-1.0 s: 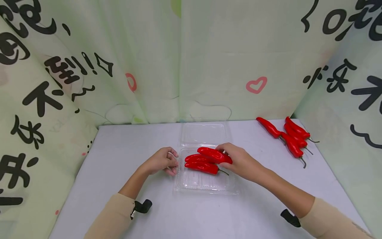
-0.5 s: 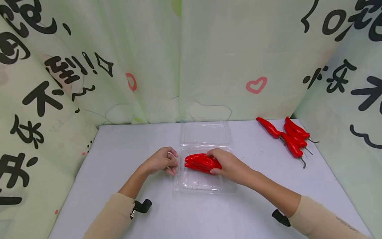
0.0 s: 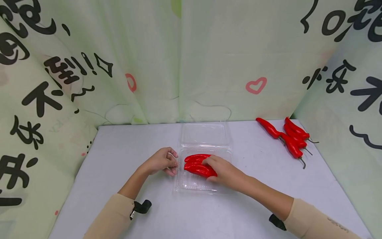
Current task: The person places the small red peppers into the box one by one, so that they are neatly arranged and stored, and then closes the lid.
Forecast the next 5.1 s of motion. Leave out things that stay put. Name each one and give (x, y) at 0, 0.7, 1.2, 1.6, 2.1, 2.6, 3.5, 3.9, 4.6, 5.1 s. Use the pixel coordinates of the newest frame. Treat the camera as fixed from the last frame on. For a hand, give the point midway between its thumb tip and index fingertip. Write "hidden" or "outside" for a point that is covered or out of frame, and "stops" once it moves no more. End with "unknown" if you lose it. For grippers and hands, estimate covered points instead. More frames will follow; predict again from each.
right hand: (210, 172) (210, 176) (210, 177) (209, 177) (210, 178) (210, 177) (210, 177) (211, 177) (221, 167) (236, 153)

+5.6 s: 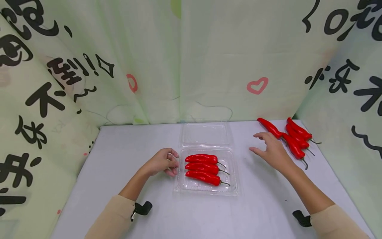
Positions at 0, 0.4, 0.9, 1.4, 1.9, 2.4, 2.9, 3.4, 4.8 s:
red chili pepper: (270, 127) (270, 127) (270, 127) (268, 127) (267, 128) (267, 128) (267, 127) (267, 127) (237, 144)
right hand: (255, 143) (266, 136) (270, 130) (265, 128) (267, 128) (267, 129) (268, 128) (270, 129) (244, 146)

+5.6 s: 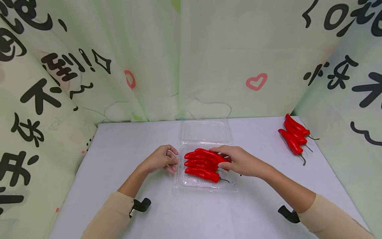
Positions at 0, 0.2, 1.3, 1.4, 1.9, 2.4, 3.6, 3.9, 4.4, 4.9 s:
red chili pepper: (213, 157) (208, 161) (199, 174) (199, 175) (198, 179) stops
right hand: (218, 158) (215, 162) (207, 175) (207, 176) (205, 180) (205, 181) (204, 181) (205, 181) (207, 179) unknown

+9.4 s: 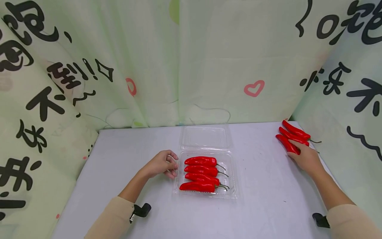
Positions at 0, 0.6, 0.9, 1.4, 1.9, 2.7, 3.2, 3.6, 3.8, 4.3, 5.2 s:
red chili pepper: (288, 145) (285, 144) (283, 142) (272, 140) (254, 140) (224, 144) (212, 149) (206, 152) (204, 153) (202, 157) (202, 157)
right hand: (291, 149) (290, 148) (288, 146) (277, 144) (260, 143) (232, 146) (221, 151) (215, 153) (213, 154) (210, 157) (211, 157)

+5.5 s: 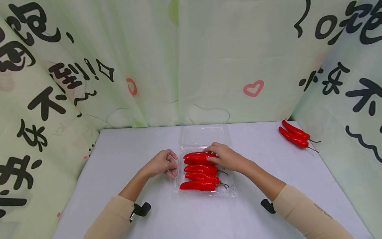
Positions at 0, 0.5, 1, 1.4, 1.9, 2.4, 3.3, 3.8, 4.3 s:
right hand: (210, 157) (210, 157) (213, 155) (222, 151) (241, 143) (265, 137) (295, 134) (297, 137) (295, 140)

